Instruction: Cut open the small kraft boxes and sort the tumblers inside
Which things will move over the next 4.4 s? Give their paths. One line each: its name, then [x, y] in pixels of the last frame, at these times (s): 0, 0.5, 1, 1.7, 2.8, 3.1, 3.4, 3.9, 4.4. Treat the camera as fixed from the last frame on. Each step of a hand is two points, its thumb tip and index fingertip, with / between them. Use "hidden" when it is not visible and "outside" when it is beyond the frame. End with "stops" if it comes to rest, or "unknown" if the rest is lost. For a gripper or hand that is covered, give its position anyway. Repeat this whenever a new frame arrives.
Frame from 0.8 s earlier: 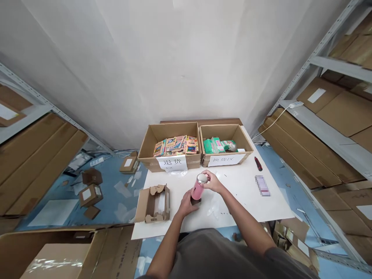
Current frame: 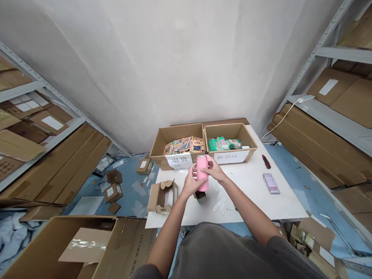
pink tumbler with steel lid: [202, 173] [206, 172] [203, 173] [194, 168] [196, 175] [196, 175] [196, 180] [197, 184] [199, 189]
left hand: [205, 179]/[196, 164] [210, 179]/[198, 161] [207, 183]/[196, 163] [194, 182]/[186, 162] [196, 190]/[191, 168] [197, 190]/[192, 169] [193, 173]/[189, 165] [199, 181]/[196, 172] [201, 191]/[199, 181]
right hand: [202, 170]/[204, 157] [205, 175]/[209, 158] [202, 177]/[205, 161] [190, 175]/[197, 160] [192, 179]/[199, 165] [193, 181]/[200, 164] [195, 185]/[202, 169] [208, 193]/[208, 184] [206, 190]/[208, 193]

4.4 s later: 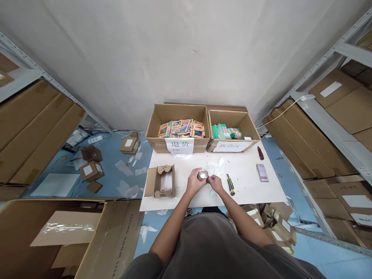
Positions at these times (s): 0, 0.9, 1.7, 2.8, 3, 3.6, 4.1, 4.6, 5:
green tumbler retail box: [203, 181] [200, 179] [201, 178] [202, 180] [201, 180] [200, 179] [198, 171] [194, 150] [217, 130]
left hand: [205, 179]/[203, 169] [199, 180]/[199, 174] [199, 180]/[199, 171] [198, 183]/[200, 179] [198, 185]/[200, 180] [199, 182]/[196, 172] [200, 179]/[195, 168] [196, 160]/[189, 148] [220, 138]/[213, 126]
right hand: [208, 177]/[209, 180] [204, 183]/[203, 180] [205, 180]/[207, 176] [205, 183]/[203, 179] [204, 185]/[203, 180] [204, 184]/[205, 173] [200, 177]/[202, 168] [199, 159]/[200, 146] [223, 136]/[225, 128]

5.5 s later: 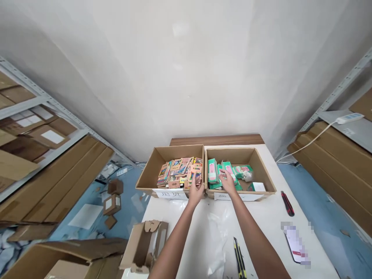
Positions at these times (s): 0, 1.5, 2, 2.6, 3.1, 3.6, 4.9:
open small kraft mailer box: [146, 246] [149, 243] [186, 227] hidden hidden hidden hidden
left hand: [204, 183]/[196, 173] [138, 271]/[141, 268] [176, 261]/[179, 256] outside unknown
right hand: [219, 175]/[218, 170] [156, 265]/[157, 265] [195, 266]/[195, 267] unknown

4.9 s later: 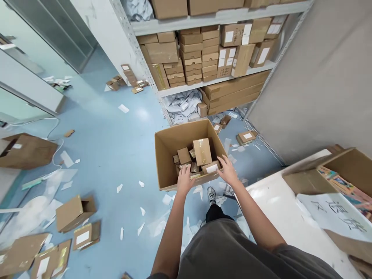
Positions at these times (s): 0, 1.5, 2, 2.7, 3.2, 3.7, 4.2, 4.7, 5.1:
taped kraft box with white label: [202, 151] [197, 147] [197, 148] [202, 151] [213, 139] [287, 181] [327, 246] [296, 216] [284, 219]
left hand: [194, 178]/[191, 165] [201, 153]/[201, 146] [195, 154]/[193, 149] [203, 157]/[196, 147] [209, 150]/[209, 136] [275, 194]/[293, 179] [316, 250]/[326, 240] [312, 260]/[338, 265] [264, 214]/[282, 209]
right hand: [219, 169]/[218, 158] [196, 146]/[201, 139] [198, 154]/[202, 143] [202, 161]/[205, 148] [209, 155]/[216, 141] [270, 196]/[300, 192] [305, 257]/[334, 262] [304, 258]/[321, 262] [289, 255]/[306, 246]

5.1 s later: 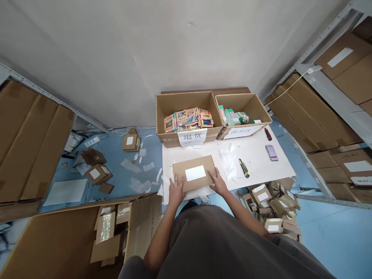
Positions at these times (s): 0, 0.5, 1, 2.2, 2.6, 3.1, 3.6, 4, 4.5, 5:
taped kraft box with white label: [194, 174] [199, 166] [220, 163] [215, 170] [216, 166] [214, 158] [212, 168] stops
left hand: [186, 194]/[185, 176] [192, 183]/[194, 168] [220, 179]/[217, 163] [220, 194]/[208, 176] [209, 163]/[197, 155] [213, 172]/[204, 160] [208, 163]/[195, 153] [204, 181]/[201, 158] [206, 177]/[200, 157] [208, 179]/[202, 158]
right hand: [212, 186]/[209, 171] [215, 183]/[219, 164] [227, 177]/[232, 163] [228, 188]/[227, 169] [224, 154]/[223, 147] [225, 170]/[225, 154] [213, 156]/[216, 147] [226, 162]/[226, 153] [246, 171]/[246, 164] [242, 172]/[242, 167]

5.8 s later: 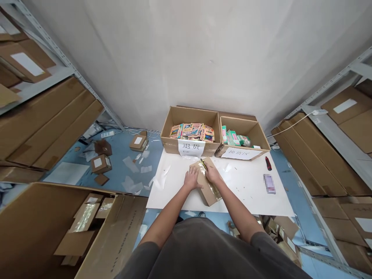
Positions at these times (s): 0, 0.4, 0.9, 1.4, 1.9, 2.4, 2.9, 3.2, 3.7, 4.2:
taped kraft box with white label: [207, 181] [208, 182] [207, 181] [207, 181] [210, 181] [209, 180] [210, 180] [203, 179] [199, 178] [198, 180]
yellow and black utility knife: [204, 166] [203, 168] [203, 168] [202, 168] [217, 188] [225, 201] [234, 187] [228, 181] [224, 176] [226, 193]
left hand: [204, 188]/[200, 169] [203, 188]/[198, 168] [203, 188]/[198, 167] [203, 188]/[197, 168] [203, 187]/[198, 168] [203, 186]/[198, 167] [206, 188]/[197, 170] [202, 189]/[190, 173] [209, 203]/[213, 184] [207, 204]/[211, 185]
right hand: [206, 170]/[204, 161] [205, 173]/[203, 164] [205, 174]/[202, 164] [204, 177]/[202, 164] [218, 200]/[215, 190] [228, 215]/[221, 201] [224, 192]/[233, 184] [217, 186]/[225, 178] [215, 181]/[223, 172] [225, 195]/[224, 198]

